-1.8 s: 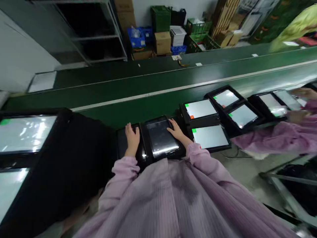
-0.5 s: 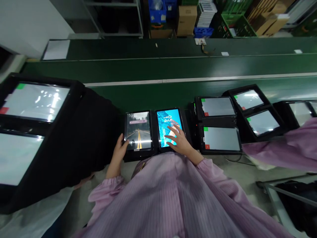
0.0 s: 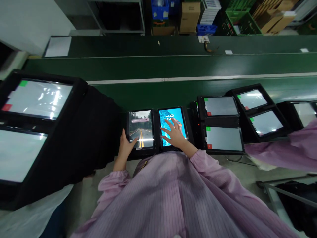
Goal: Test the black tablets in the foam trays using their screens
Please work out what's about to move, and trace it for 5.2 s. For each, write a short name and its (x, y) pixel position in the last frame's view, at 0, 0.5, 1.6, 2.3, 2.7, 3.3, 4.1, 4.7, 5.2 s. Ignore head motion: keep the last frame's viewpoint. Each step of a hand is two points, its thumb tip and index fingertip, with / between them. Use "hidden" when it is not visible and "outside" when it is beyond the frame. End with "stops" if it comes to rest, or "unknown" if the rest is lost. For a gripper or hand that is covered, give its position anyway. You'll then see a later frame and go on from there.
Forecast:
left hand: (137, 138)/(122, 127) (129, 139)/(119, 132) (134, 137)/(119, 129) (134, 143)/(122, 134) (129, 143)/(126, 136) (127, 143)/(125, 137) (129, 143)/(126, 135) stops
right hand: (161, 136)/(158, 130) (184, 134)/(179, 133) (177, 140)/(173, 135) (172, 146)/(170, 148) (167, 145)/(163, 144) (173, 142)/(168, 142) (178, 125)/(174, 123) (183, 129)/(179, 131) (182, 127)/(177, 127)

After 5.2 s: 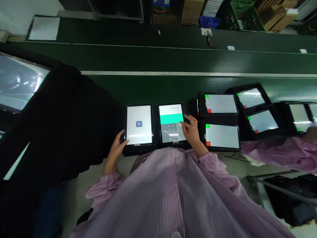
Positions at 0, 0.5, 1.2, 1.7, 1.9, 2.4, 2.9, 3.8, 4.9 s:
left hand: (127, 138)/(124, 129) (127, 139)/(124, 129) (128, 138)/(124, 130) (124, 134)/(124, 130) (124, 133)/(124, 130) (124, 133)/(124, 130) (124, 133)/(124, 130) (125, 133)/(124, 130) (125, 129)/(126, 127)
right hand: (182, 123)/(177, 123) (183, 122)/(178, 122) (183, 124)/(179, 128) (182, 122)/(179, 127) (179, 118)/(175, 120) (179, 119)/(175, 120) (169, 127)/(166, 130) (180, 119)/(175, 120) (147, 123)/(144, 123)

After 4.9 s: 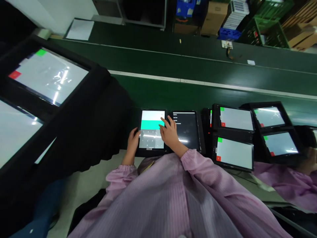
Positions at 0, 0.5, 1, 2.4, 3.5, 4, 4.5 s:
left hand: (137, 130)/(137, 128) (141, 130)/(137, 127) (139, 129)/(138, 128) (139, 118)/(140, 119) (144, 132)/(139, 126) (141, 118)/(140, 117) (140, 118)/(140, 119)
right hand: (159, 128)/(156, 128) (153, 132)/(150, 131) (160, 126)/(157, 128) (203, 135)/(198, 135) (190, 133)/(186, 130) (186, 125)/(185, 121) (189, 131)/(187, 127)

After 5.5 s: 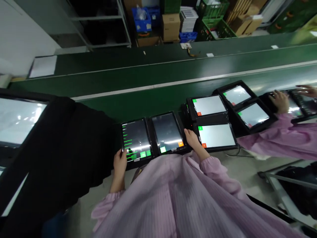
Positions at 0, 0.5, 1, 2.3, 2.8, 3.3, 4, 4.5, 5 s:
black foam tray holding two tablets: (152, 138) (179, 133) hidden hidden hidden hidden (212, 121) stops
left hand: (122, 148)/(124, 149) (132, 130)/(138, 127) (146, 131)/(146, 127) (150, 122)/(147, 115) (149, 121)/(146, 116) (150, 121)/(147, 116) (130, 147)/(127, 144) (132, 154)/(128, 148) (139, 158)/(126, 147)
right hand: (183, 129)/(182, 132) (214, 140)/(207, 144) unknown

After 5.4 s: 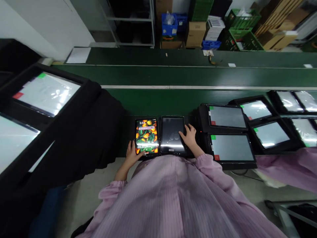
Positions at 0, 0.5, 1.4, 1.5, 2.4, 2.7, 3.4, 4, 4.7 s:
left hand: (144, 150)/(134, 140) (142, 149)/(133, 140) (142, 150)/(133, 140) (143, 152)/(133, 140) (136, 148)/(131, 143) (139, 151)/(130, 142) (136, 148)/(130, 141) (134, 149)/(131, 142) (134, 150)/(131, 142)
right hand: (178, 131)/(182, 125) (178, 126)/(181, 122) (179, 128)/(181, 123) (178, 133)/(178, 128) (177, 148)/(172, 146) (175, 152)/(173, 153) (174, 150)/(170, 148) (174, 149)/(170, 151) (165, 150)/(163, 150)

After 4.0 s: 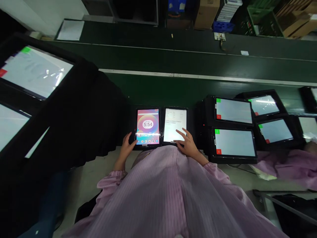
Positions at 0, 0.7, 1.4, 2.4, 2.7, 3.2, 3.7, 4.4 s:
right hand: (175, 141)/(172, 143) (167, 142)/(164, 141) (176, 140)/(171, 139) (182, 127)/(179, 124) (182, 124)/(178, 123) (184, 124)/(180, 123) (187, 129)/(182, 131) (182, 125)/(178, 123)

